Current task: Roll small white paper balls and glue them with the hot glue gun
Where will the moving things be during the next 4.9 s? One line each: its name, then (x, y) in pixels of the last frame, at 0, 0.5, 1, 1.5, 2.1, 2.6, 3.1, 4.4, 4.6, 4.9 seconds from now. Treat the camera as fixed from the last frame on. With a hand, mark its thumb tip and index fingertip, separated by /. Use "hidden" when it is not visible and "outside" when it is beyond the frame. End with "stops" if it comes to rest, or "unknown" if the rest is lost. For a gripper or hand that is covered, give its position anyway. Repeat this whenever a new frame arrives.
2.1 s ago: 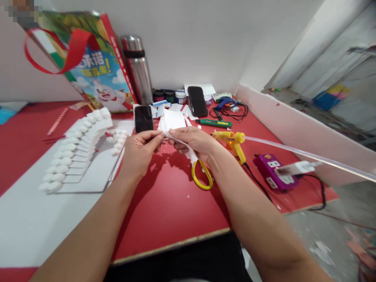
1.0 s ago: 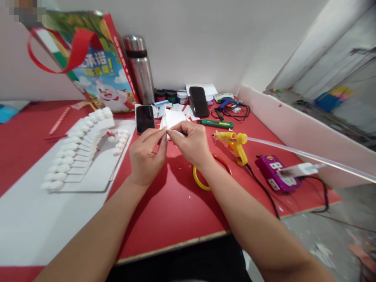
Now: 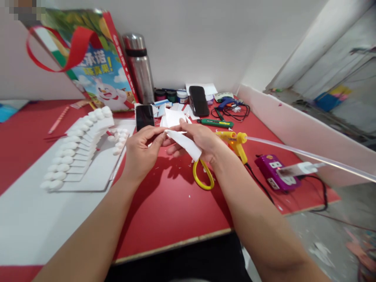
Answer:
white tissue paper strip: (179, 140) (172, 136) (170, 135) (173, 140) (171, 133) (167, 131) stops
right hand: (177, 117)/(168, 133) (166, 133)/(171, 138) (168, 133)/(170, 142) (166, 132)/(168, 139) (166, 130)/(168, 135) (166, 132)/(168, 141) (165, 129)/(168, 140) (167, 132)/(167, 141) (169, 130)/(170, 140) (168, 133)/(167, 140)

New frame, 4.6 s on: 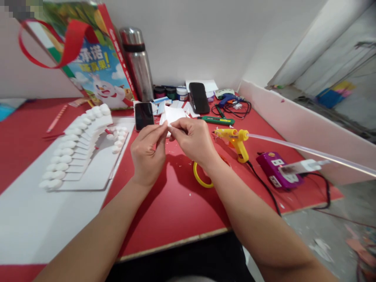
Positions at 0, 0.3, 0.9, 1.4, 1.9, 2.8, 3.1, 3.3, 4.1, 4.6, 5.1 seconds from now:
white tissue paper strip: (169, 128) (168, 129) (166, 129) (173, 132) (167, 129) (167, 132) (174, 134) (174, 134) (173, 132) stops
right hand: (169, 127)/(170, 137) (168, 131)/(167, 138) (170, 131)/(173, 139) (170, 119)/(170, 133) (167, 129)/(173, 134) (167, 132)/(172, 137) (177, 118)/(169, 130) (173, 125)/(167, 130) (180, 119)/(180, 125) (172, 131)/(171, 139) (170, 125)/(171, 133)

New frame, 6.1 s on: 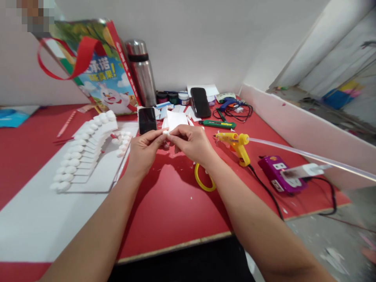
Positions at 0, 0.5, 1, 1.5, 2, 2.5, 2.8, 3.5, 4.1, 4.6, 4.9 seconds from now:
white tissue paper strip: (166, 133) (169, 135) (175, 137) (171, 136) (168, 133) (168, 132) (170, 137) (167, 134) (168, 132) (167, 134) (174, 137)
right hand: (168, 135)/(170, 142) (170, 134)/(172, 141) (171, 122)/(172, 137) (169, 130)/(172, 140) (168, 134)/(175, 140) (169, 132)/(171, 139) (168, 137)/(174, 143) (166, 133)/(168, 143) (169, 135)/(174, 148) (167, 133)/(172, 146) (176, 126)/(170, 135)

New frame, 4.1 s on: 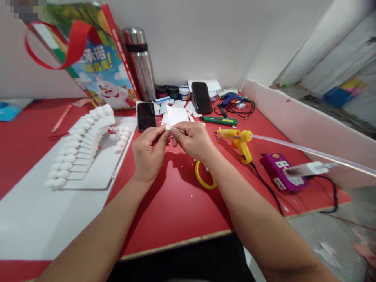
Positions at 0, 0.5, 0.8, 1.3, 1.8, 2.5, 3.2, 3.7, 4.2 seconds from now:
white tissue paper strip: (169, 128) (168, 130) (175, 134) (169, 131) stops
right hand: (170, 131)/(174, 145) (167, 129)/(173, 143) (177, 122)/(170, 132) (168, 129)/(171, 136) (170, 129)/(176, 135) (172, 129)/(175, 134) (169, 130)/(174, 137) stops

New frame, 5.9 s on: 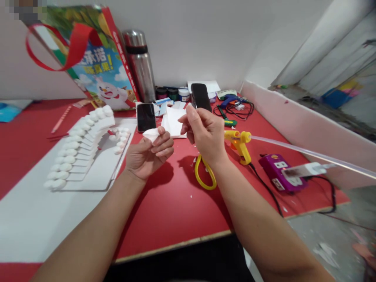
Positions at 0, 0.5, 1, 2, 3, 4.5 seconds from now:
white tissue paper strip: (152, 135) (161, 130) (167, 133) (169, 132) (166, 131) (162, 129)
left hand: (162, 132)/(160, 132) (167, 132)/(165, 131) (170, 133)/(170, 132) (170, 132)/(171, 129) (169, 133)/(171, 130) (167, 131)/(167, 128)
right hand: (190, 104)/(182, 124) (184, 102)/(180, 126) (172, 133)/(175, 137) (169, 126)/(173, 134) (167, 133)/(172, 138) (166, 124)/(174, 133)

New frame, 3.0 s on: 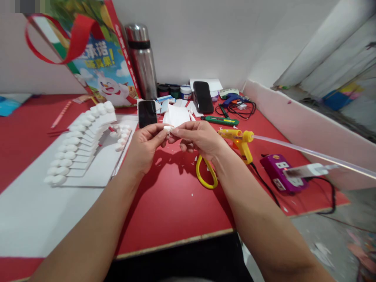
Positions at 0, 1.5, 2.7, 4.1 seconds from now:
left hand: (171, 130)/(173, 127) (170, 128)/(169, 126) (173, 129)/(172, 125) (172, 131)/(172, 118)
right hand: (169, 130)/(174, 136) (169, 122)/(176, 131) (170, 130)/(177, 133) (171, 128)/(174, 132)

